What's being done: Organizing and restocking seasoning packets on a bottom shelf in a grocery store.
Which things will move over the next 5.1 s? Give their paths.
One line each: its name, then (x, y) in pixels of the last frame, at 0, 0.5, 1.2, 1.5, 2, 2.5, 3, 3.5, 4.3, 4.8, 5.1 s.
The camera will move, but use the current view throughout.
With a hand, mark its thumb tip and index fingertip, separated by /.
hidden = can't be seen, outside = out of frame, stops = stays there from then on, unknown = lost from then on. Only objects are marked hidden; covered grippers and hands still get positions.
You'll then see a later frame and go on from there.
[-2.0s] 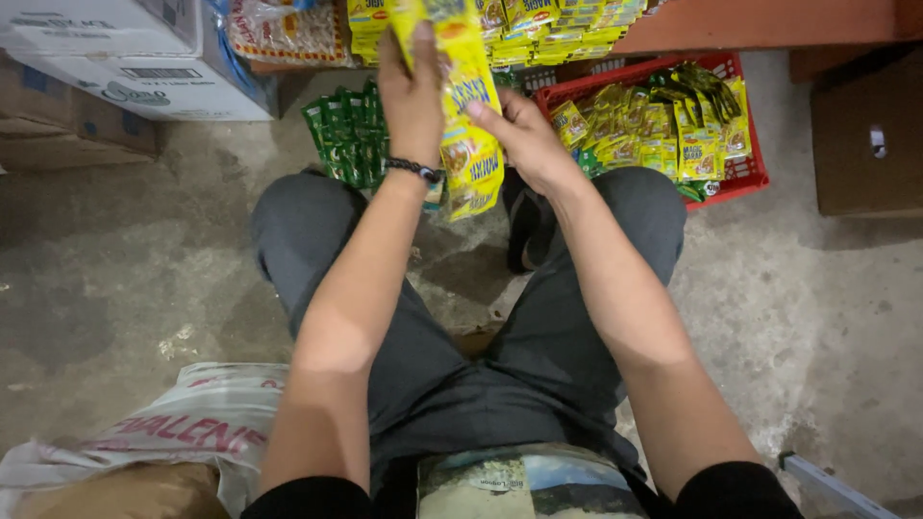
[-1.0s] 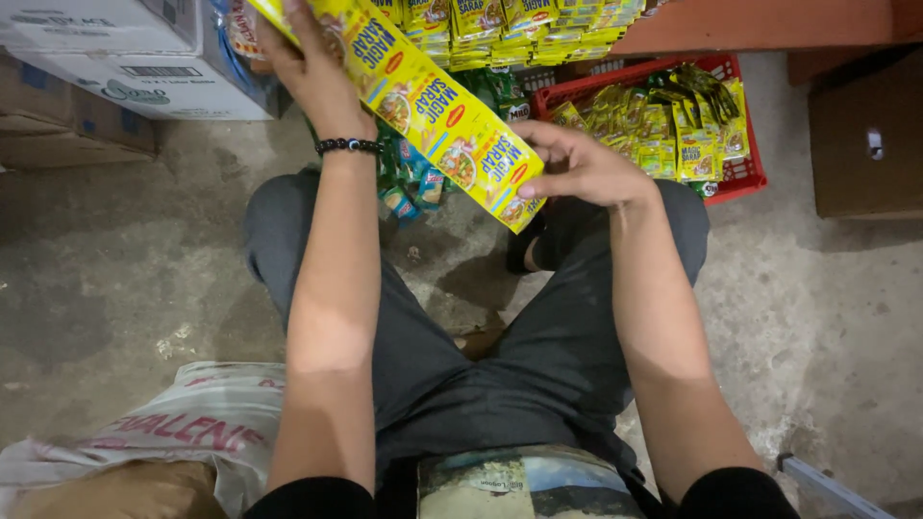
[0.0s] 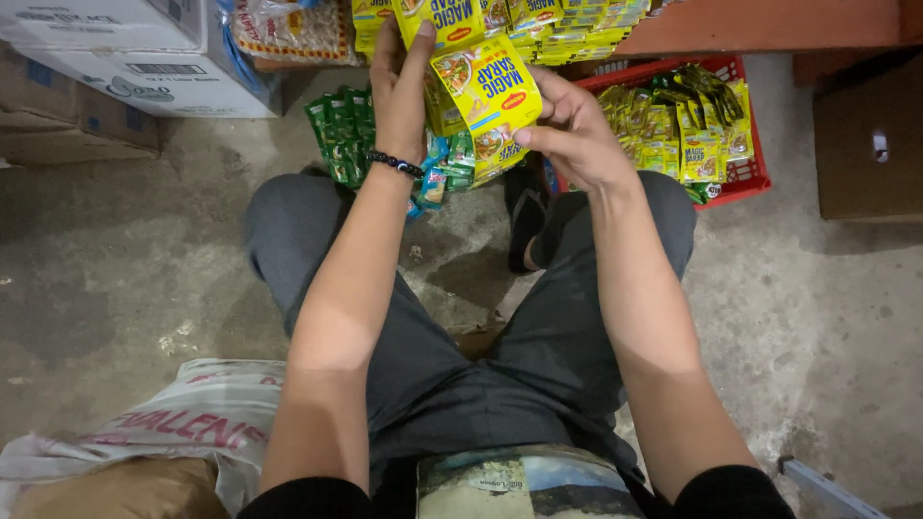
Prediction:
left hand: (424, 33)/(415, 4) (427, 39)/(437, 16) (443, 43)/(449, 27) stops
right hand: (516, 139)/(503, 71) (514, 125)/(503, 67) (516, 97)/(507, 56) (520, 89)/(507, 54) (520, 91)/(507, 58) (519, 94)/(504, 57) (511, 109)/(499, 62) stops

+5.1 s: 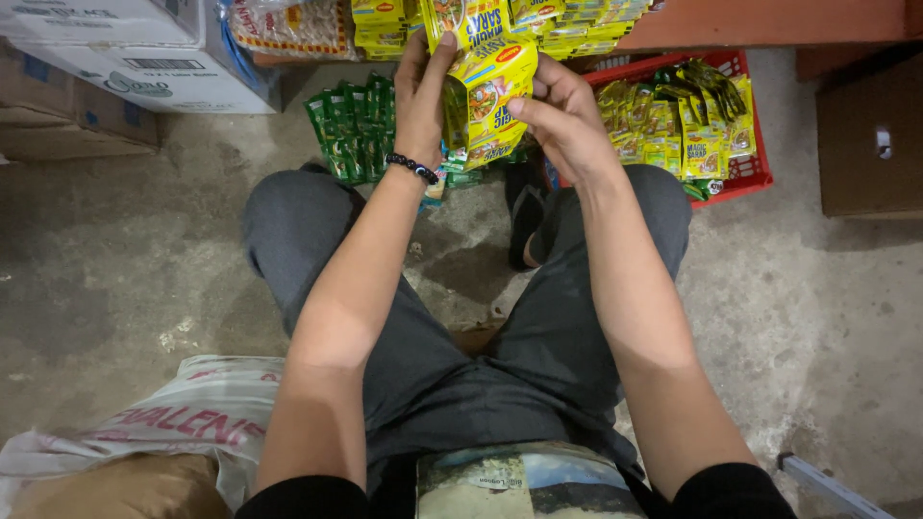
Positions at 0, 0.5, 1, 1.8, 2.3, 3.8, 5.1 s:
yellow Magic Sarap sachet strip: (485, 76) (487, 77) (490, 79) (500, 88) (491, 94) (475, 69) outside
left hand: (445, 42)/(454, 28) (445, 43)/(454, 27) (449, 45)/(457, 30) (459, 62)/(466, 48) (451, 77)/(463, 70) (455, 78)/(459, 67) outside
right hand: (511, 106)/(501, 57) (512, 109)/(502, 62) (506, 96)/(501, 54) (516, 58)/(529, 30) (507, 73)/(520, 35) (502, 74)/(498, 72) outside

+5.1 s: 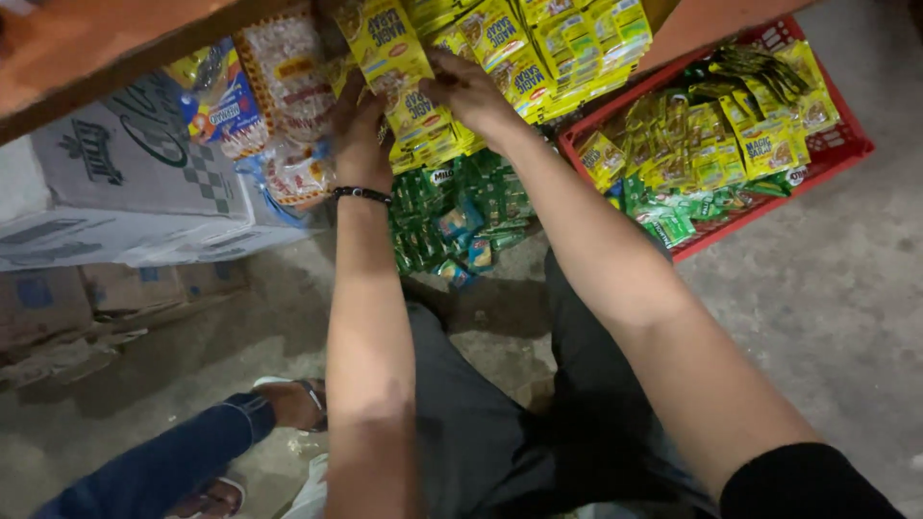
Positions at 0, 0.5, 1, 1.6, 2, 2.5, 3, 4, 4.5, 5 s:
yellow Magic Sarap sachet strip: (392, 65) (391, 65) (396, 77) (390, 80) (391, 80) (390, 75) (386, 69) (387, 65) (389, 85) (389, 85)
left hand: (380, 97)/(361, 70) (384, 97)/(360, 63) (386, 102)/(373, 88) (388, 108)/(366, 89) (391, 118)/(368, 85) (412, 118)/(377, 86) (415, 118)/(390, 80) (427, 97)/(394, 54) (532, 112)/(530, 63) (601, 177)/(603, 146)
right hand: (419, 86)/(416, 53) (418, 90)/(417, 48) (414, 92)/(421, 85) (410, 94)/(413, 79) (414, 90)/(411, 67) (419, 92)/(418, 54) (416, 100)/(414, 49) (434, 90)/(428, 52) (563, 104)/(554, 80) (686, 149)/(672, 128)

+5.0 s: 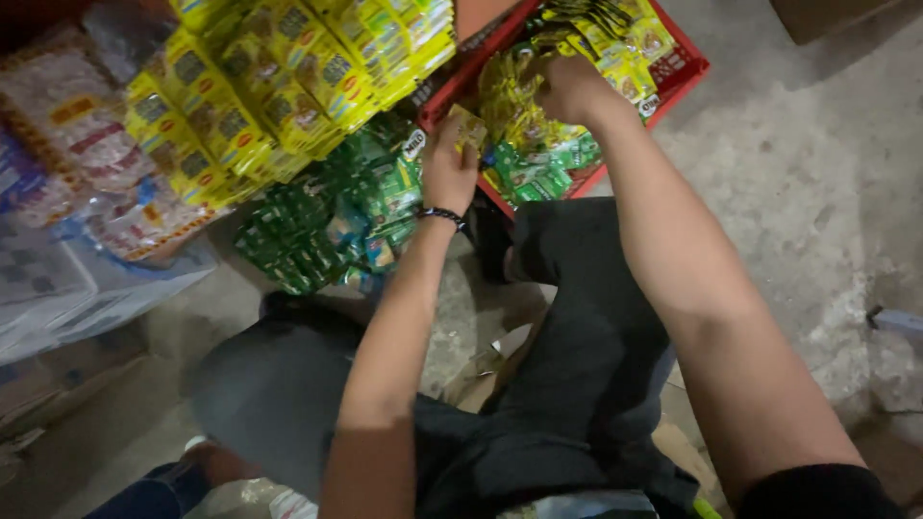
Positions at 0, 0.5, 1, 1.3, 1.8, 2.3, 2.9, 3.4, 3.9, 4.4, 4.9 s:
yellow Magic Sarap sachet strip: hidden (519, 137) (499, 132) (492, 127) (480, 124) (449, 112) (336, 137) (303, 123) (264, 189) (282, 184) (258, 174)
left hand: (468, 143)/(461, 112) (504, 157)/(493, 139) (497, 164)/(490, 147) (500, 173)/(486, 150) (504, 174)/(492, 149) (433, 114)/(417, 93) (332, 178)/(321, 131) (262, 208)/(270, 195) (117, 193)/(124, 147) (197, 162)/(202, 118) (204, 158)/(205, 134)
right hand: (539, 95)/(522, 77) (552, 129)/(531, 122) (495, 147)/(491, 138) (495, 142)/(509, 130) (481, 141)/(497, 125) (453, 112)/(440, 71) (333, 69)/(325, 46) outside (364, 153)/(339, 140) (301, 190)/(290, 167) (258, 153)/(278, 162)

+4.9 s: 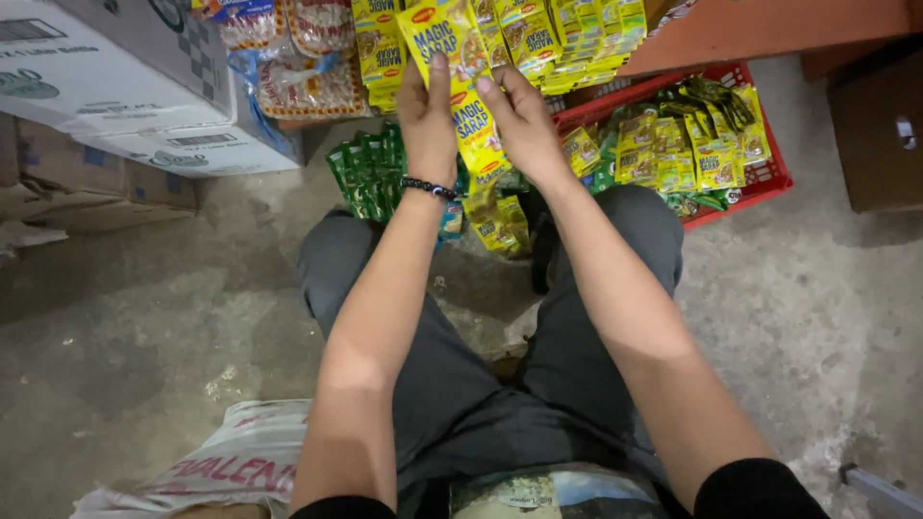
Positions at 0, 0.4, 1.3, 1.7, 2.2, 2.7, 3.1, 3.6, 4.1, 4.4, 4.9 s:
yellow Magic Sarap sachet strip: (464, 98) (441, 96) (391, 108) (441, 102) (477, 96) (495, 93) (488, 91) (488, 78) (503, 82) (500, 78) (489, 92)
left hand: (440, 60)/(445, 44) (397, 49)/(399, 32) (264, 45)/(263, 18) (342, 45)/(330, 15) (419, 53)/(426, 30) (453, 66)/(463, 46) (445, 66)/(460, 52) (484, 77)/(463, 48) (496, 84)/(473, 50) (497, 88)/(466, 53) (475, 74)/(458, 49)
right hand: (481, 81)/(484, 98) (459, 93)/(463, 76) (535, 204)/(514, 178) (533, 170)/(510, 129) (526, 126)/(505, 86) (528, 73)/(533, 25) (505, 54)/(518, 17) (502, 53)/(525, 23) (522, 35)/(521, 23) (521, 38)/(528, 22) (504, 50)/(515, 30)

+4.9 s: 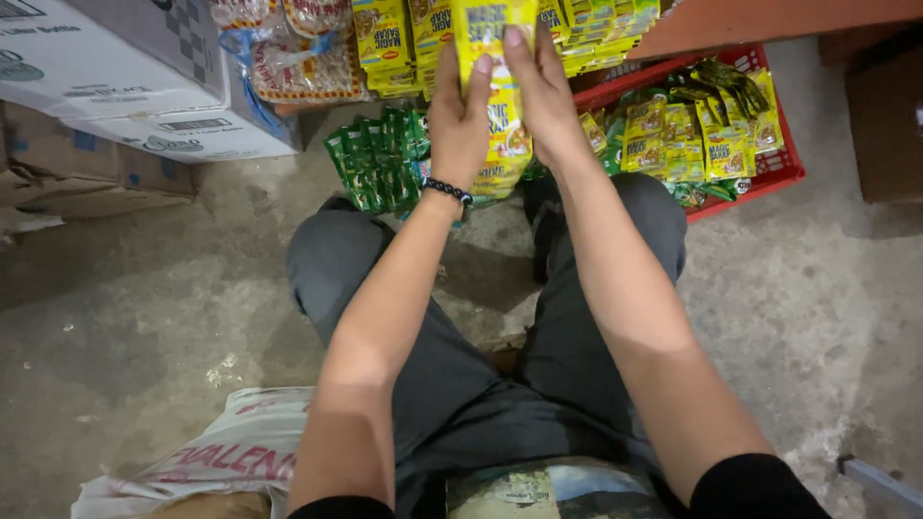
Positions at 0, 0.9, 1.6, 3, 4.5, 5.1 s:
yellow Magic Sarap sachet strip: (498, 79) (400, 97) (442, 94) (526, 76) (465, 69) (454, 80)
left hand: (484, 60)/(466, 32) (291, 31)/(286, 9) (328, 24)/outside (476, 59)/(480, 38) (425, 39)/(409, 31) (394, 44)/(385, 36)
right hand: (514, 35)/(526, 14) (510, 201)/(489, 178) (571, 188)/(539, 132) (539, 56)/(561, 2) (498, 78)/(498, 48) (521, 124)/(495, 83)

